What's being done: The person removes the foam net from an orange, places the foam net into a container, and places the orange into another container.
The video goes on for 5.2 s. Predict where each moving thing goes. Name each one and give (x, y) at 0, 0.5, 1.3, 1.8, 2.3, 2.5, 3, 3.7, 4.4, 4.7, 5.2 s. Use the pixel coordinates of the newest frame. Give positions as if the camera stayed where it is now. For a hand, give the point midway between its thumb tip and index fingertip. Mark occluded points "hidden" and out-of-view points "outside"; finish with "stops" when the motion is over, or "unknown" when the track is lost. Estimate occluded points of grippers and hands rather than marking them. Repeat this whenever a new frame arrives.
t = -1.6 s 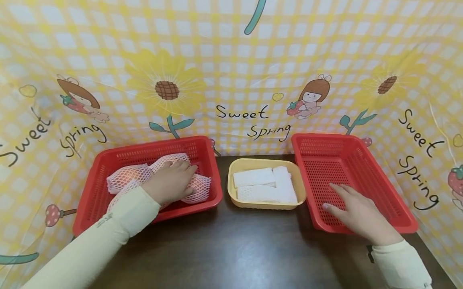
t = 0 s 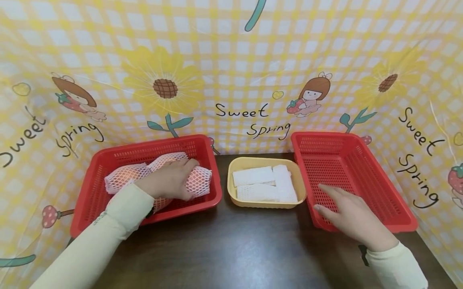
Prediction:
orange: (195, 181) (200, 186) (236, 220) (237, 220) (241, 223) (241, 221) (251, 223) (256, 219) (254, 227) (259, 223) (286, 191)
white foam net: (198, 181) (202, 186) (239, 222) (239, 221) (241, 224) (242, 223) (252, 226) (246, 220) (239, 218) (238, 217) (229, 221)
left hand: (189, 180) (194, 185) (230, 218) (233, 217) (236, 221) (237, 220) (247, 223) (234, 214) (225, 209) (223, 212) (217, 215)
right hand: (307, 196) (296, 199) (253, 215) (250, 220) (246, 219) (240, 222) (244, 221) (248, 214) (249, 214) (249, 212) (274, 184)

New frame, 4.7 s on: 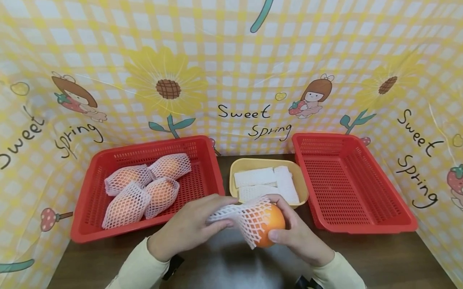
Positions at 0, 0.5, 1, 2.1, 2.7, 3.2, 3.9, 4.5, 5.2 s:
orange: (265, 224) (291, 192) (330, 146) (310, 150) (307, 154) (307, 155) (311, 159) stops
white foam net: (245, 218) (235, 222) (227, 229) (222, 238) (221, 238) (223, 238) (225, 242) (226, 243) (256, 189)
left hand: (228, 213) (222, 216) (215, 222) (211, 229) (210, 229) (213, 229) (215, 229) (222, 226) (208, 219)
right hand: (254, 213) (279, 185) (316, 143) (299, 151) (297, 154) (299, 154) (296, 145) (231, 251) (258, 183)

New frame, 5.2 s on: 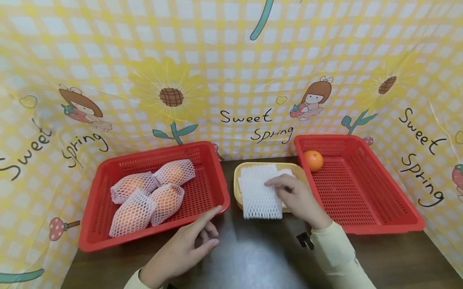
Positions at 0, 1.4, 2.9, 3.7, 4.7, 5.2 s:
white foam net: (260, 192) (260, 186) (258, 182) stops
orange: (166, 201) (169, 200) (188, 194) (206, 201) (227, 213) (232, 213)
white foam net: (166, 202) (171, 201) (189, 195) (203, 203) (221, 214) (222, 213)
left hand: (213, 223) (155, 207) (181, 191) (194, 200) (213, 209) (213, 206)
right hand: (262, 186) (257, 179) (252, 185) (227, 203) (224, 207) (221, 210)

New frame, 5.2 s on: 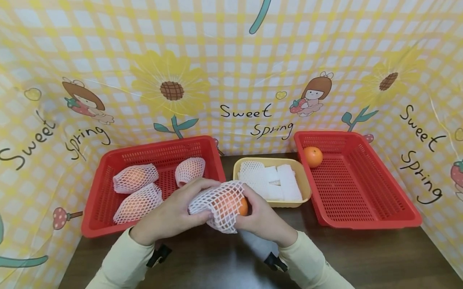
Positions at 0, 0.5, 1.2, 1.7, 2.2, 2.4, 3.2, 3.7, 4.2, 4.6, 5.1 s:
orange: (229, 206) (240, 193) (258, 185) (294, 168) (323, 159) (331, 157) (344, 154) (349, 146) (328, 158) (317, 163) (315, 168)
white foam net: (219, 206) (216, 200) (210, 204) (206, 206) (205, 208) (204, 208) (206, 209) (205, 210) stops
left hand: (211, 199) (202, 195) (199, 196) (194, 198) (194, 199) (193, 200) (193, 199) (192, 200) stops
right hand: (219, 203) (231, 185) (257, 178) (293, 162) (313, 151) (323, 150) (331, 145) (345, 138) (317, 155) (307, 163) (305, 168)

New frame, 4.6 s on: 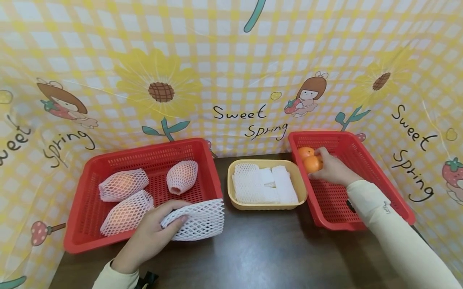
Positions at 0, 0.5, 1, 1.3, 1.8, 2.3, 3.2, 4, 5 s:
orange: (313, 165) (311, 169) (313, 171) stops
white foam net: (197, 220) (197, 220) (196, 220) (199, 221) (218, 236) (235, 260) (277, 172) (278, 179) (275, 173)
left hand: (183, 210) (184, 210) (183, 211) (185, 212) (205, 218) (225, 232) (207, 225) stops
right hand: (302, 164) (300, 169) (302, 167) (304, 165) (268, 191) (234, 243) (276, 173) (280, 176) (264, 182)

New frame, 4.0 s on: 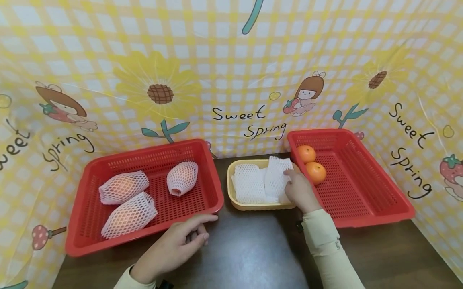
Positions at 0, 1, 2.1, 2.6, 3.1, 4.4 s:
white foam net: (278, 178) (274, 173) (271, 179) (275, 177) (280, 179) (288, 183)
orange: (182, 177) (182, 177) (182, 177) (182, 177) (190, 176) (192, 173)
white foam net: (182, 177) (182, 177) (182, 177) (182, 177) (192, 176) (194, 173)
left hand: (207, 227) (206, 226) (206, 227) (205, 214) (183, 179) (192, 172)
right hand: (279, 176) (264, 182) (258, 179) (258, 185) (258, 185) (254, 186)

